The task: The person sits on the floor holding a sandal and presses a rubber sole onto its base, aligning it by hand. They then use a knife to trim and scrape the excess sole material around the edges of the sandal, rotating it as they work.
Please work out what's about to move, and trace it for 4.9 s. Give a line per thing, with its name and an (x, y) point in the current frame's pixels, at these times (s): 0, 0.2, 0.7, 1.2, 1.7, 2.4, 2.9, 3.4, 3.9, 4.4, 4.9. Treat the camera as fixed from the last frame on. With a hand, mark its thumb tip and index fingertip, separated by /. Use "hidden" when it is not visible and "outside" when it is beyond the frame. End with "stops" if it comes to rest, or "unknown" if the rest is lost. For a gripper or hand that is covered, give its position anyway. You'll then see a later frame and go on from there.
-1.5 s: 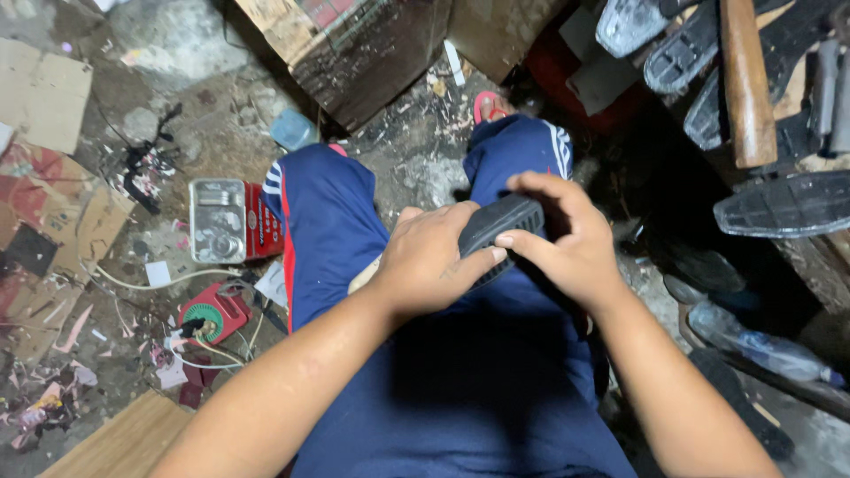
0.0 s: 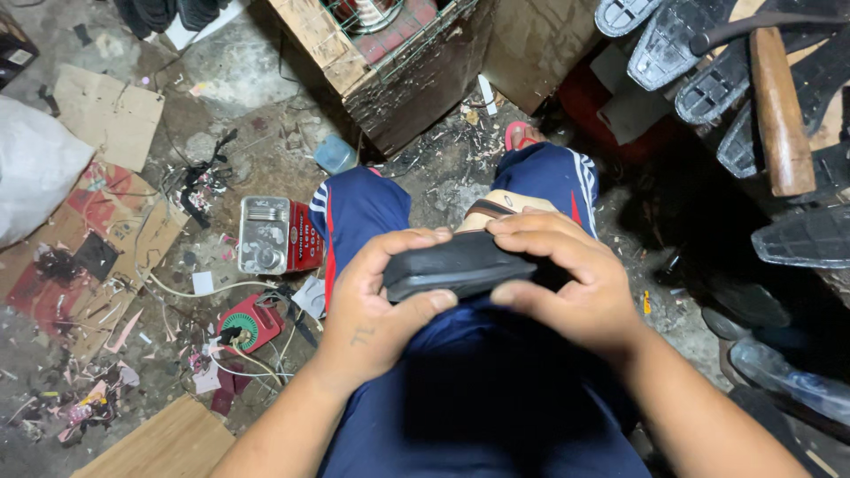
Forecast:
black shoe with brown strap and ribbed rubber sole: (475, 260) (474, 255) (452, 248) (455, 253) (478, 238) (502, 236) (510, 249) (513, 261) (479, 274) (428, 290) (442, 267)
left hand: (447, 302)/(430, 245) (453, 294)/(439, 241) (424, 273)/(410, 232) (427, 284)/(412, 240) (517, 230)/(473, 134) (532, 252)/(504, 189) (531, 278)/(520, 210) (528, 296)/(521, 234) (478, 306)/(472, 242) (441, 311)/(423, 257) (446, 289)/(418, 237)
right hand: (495, 291)/(498, 242) (481, 297)/(485, 230) (470, 269)/(476, 247) (475, 273)/(489, 247) (504, 225)/(506, 180) (536, 221)/(539, 176) (555, 239)/(552, 210) (546, 255)/(560, 218) (510, 298)/(526, 251) (456, 325)/(469, 280) (468, 288)/(478, 250)

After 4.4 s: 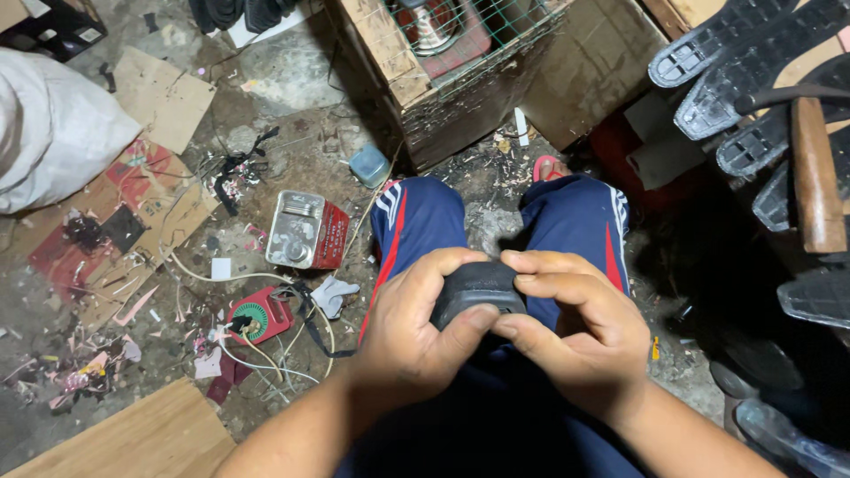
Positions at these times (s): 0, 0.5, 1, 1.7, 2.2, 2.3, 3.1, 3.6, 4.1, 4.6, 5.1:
black shoe with brown strap and ribbed rubber sole: (478, 292) (496, 272) (500, 280) (488, 275) (492, 277) (494, 280) (503, 250) (505, 247) (481, 238) (482, 209) (483, 199)
left hand: (492, 312)/(477, 260) (497, 292)/(479, 240) (496, 299)/(500, 255) (476, 300)/(467, 258) (463, 298)/(456, 264) (471, 302)/(460, 272) (442, 288)/(468, 220) (454, 280)/(476, 217) (452, 266)/(440, 217) (461, 196)/(439, 170) (464, 159)/(457, 161)
right hand: (499, 330)/(519, 287) (516, 295)/(531, 260) (507, 300)/(527, 284) (492, 304)/(510, 281) (491, 313)/(495, 260) (494, 312)/(498, 264) (559, 266)/(571, 220) (550, 264)/(558, 232) (510, 264)/(521, 214) (503, 210)/(515, 171) (505, 241)/(504, 189)

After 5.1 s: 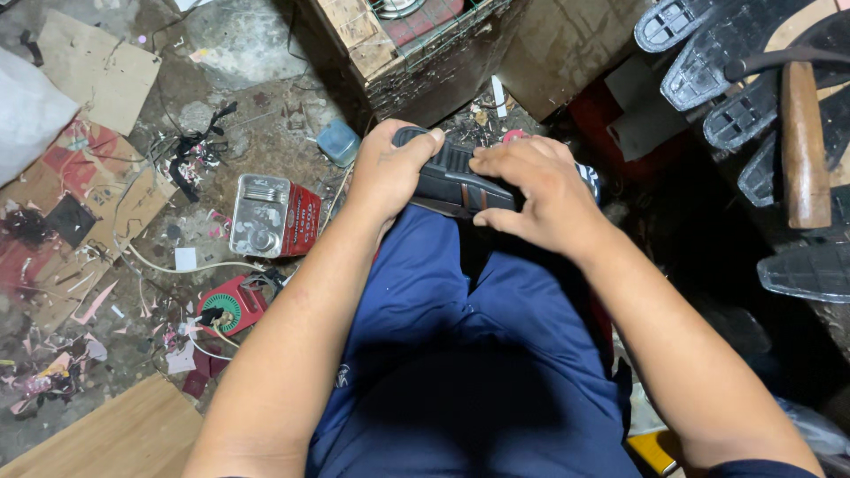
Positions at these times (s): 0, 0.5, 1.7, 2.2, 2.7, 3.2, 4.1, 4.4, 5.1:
black shoe with brown strap and ribbed rubber sole: (458, 181) (482, 213) (491, 203) (490, 211) (492, 208) (490, 213) (499, 212) stops
cobbler's hammer with wooden handle: (804, 133) (808, 108) (526, 258) (553, 243) (777, 337) (590, 254) (585, 289) (746, 304) (696, 270)
left hand: (437, 136)/(430, 138) (421, 205)/(405, 183) (436, 196)/(415, 179) (430, 192)/(415, 179) (428, 197)/(414, 181) (427, 193)/(416, 178) (443, 190)/(440, 162) (536, 216)/(501, 184) (533, 223)/(500, 192)
right hand: (483, 226)/(480, 170) (722, 141)/(770, 108) (509, 283)/(533, 260) (550, 297)/(566, 270) (581, 302)/(596, 288) (590, 289)/(611, 279) (574, 329)/(597, 312) (657, 311)/(657, 298) (644, 302)/(655, 296)

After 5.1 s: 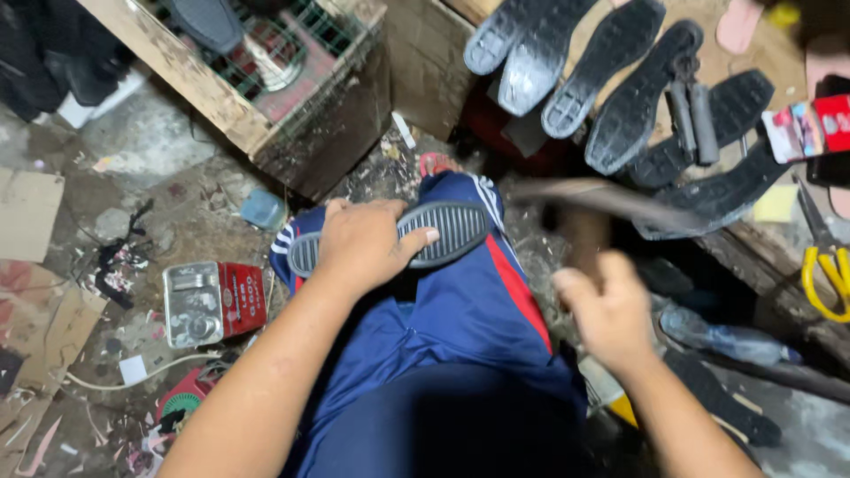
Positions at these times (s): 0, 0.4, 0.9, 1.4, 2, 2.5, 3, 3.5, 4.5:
black shoe with brown strap and ribbed rubber sole: (405, 235) (404, 238) (392, 248) (395, 237) (396, 238) (346, 295) (357, 299) (358, 292) (367, 293)
cobbler's hammer with wooden handle: (588, 239) (636, 237) (513, 238) (598, 274) (433, 257) (476, 263) (427, 234) (400, 215) (456, 247)
left hand: (435, 239)/(403, 219) (439, 240)/(410, 217) (319, 256)/(302, 223) (323, 247)/(310, 231) (322, 245)/(307, 211) (297, 257)/(298, 212) (332, 249)/(335, 232) (338, 238)/(341, 226) (347, 238)/(350, 223)
right hand: (558, 279)/(569, 271) (553, 259)/(556, 264) (517, 286)/(527, 276) (475, 290)/(500, 274) (441, 300)/(443, 278) (460, 258)/(448, 253) (396, 244)/(408, 251) (366, 254)/(390, 242) (413, 263)/(429, 269)

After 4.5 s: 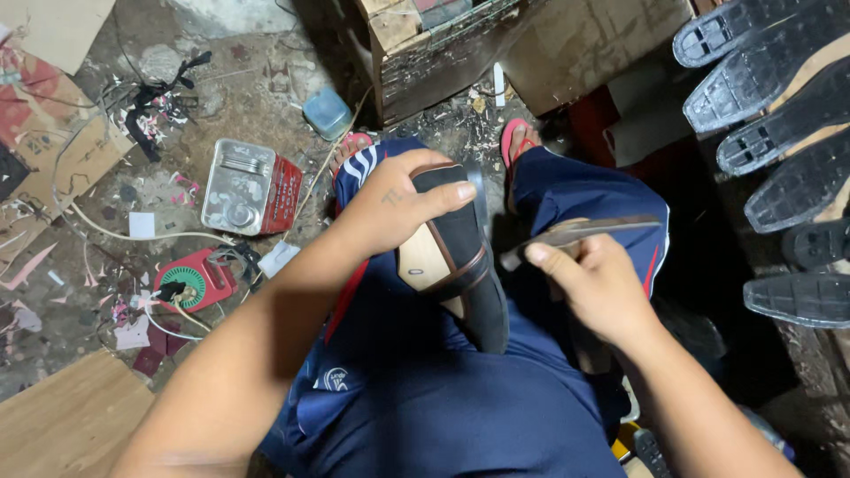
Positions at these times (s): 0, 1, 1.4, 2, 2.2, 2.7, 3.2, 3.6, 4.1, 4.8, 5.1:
black shoe with brown strap and ribbed rubber sole: (457, 256) (457, 258) (449, 255) (450, 246) (450, 248) (464, 214) (463, 250) (407, 269) (417, 193) (421, 175) (412, 154)
cobbler's hammer with wooden handle: (576, 247) (581, 167) (560, 234) (576, 205) (561, 197) (640, 226) (598, 298) (550, 339) (545, 292) (557, 269) (529, 266)
left hand: (466, 193)/(461, 174) (469, 216)/(461, 193) (454, 202)/(461, 188) (462, 219)/(451, 201) (456, 231)/(438, 214) (477, 278)/(457, 193) (460, 323)/(457, 265) (394, 281)/(422, 266) (414, 242)/(402, 199) (422, 231)/(393, 198) (418, 217)/(358, 183)
right hand: (523, 246)/(531, 257) (540, 164)/(552, 173) (503, 233)/(548, 230) (506, 226)/(552, 212) (494, 206)/(532, 199) (551, 235)/(597, 236) (516, 289)/(560, 293) (480, 356)/(525, 342) (488, 306)/(520, 309) (497, 281)/(520, 287) (465, 270)/(502, 267)

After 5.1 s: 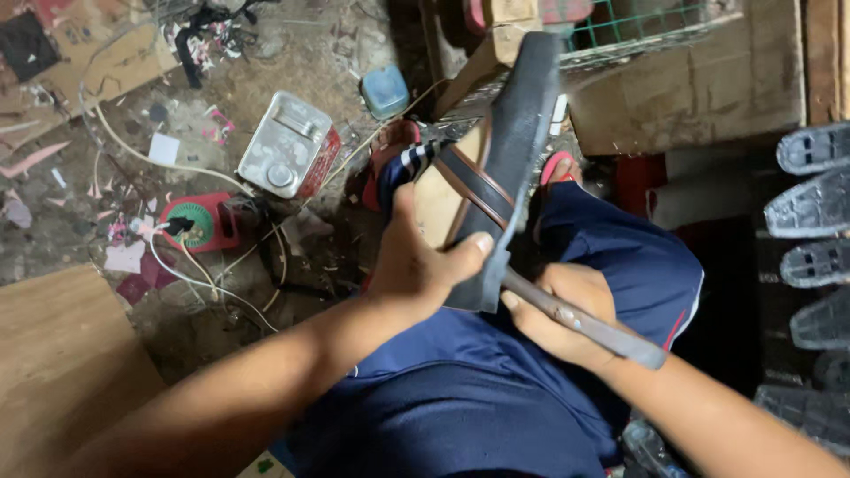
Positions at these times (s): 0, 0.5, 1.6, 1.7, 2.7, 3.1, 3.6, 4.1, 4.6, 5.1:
black shoe with brown strap and ribbed rubber sole: (491, 175) (494, 193) (493, 195) (485, 190) (465, 275) (472, 273) (477, 276) (478, 273) (481, 283) (481, 288)
cobbler's hammer with wooden handle: (574, 319) (573, 319) (607, 297) (606, 317) (549, 404) (577, 353) (579, 291) (592, 305) (610, 284) (614, 263)
left hand: (480, 240)/(425, 187) (483, 255)/(438, 196) (501, 250)/(462, 198) (494, 253)/(446, 204) (418, 158)/(479, 172) (454, 150)/(492, 160) (476, 153)/(494, 157) (478, 154)/(507, 182) (498, 159)/(513, 163) (521, 178)/(512, 203)
right hand: (507, 303)/(545, 311) (508, 304)/(546, 315) (555, 291)/(561, 303) (554, 307)/(559, 319) (503, 413)/(548, 389) (517, 354)/(527, 350) (508, 317)/(522, 310) (532, 310)/(562, 312) (533, 295)/(562, 305) (546, 250)/(583, 266)

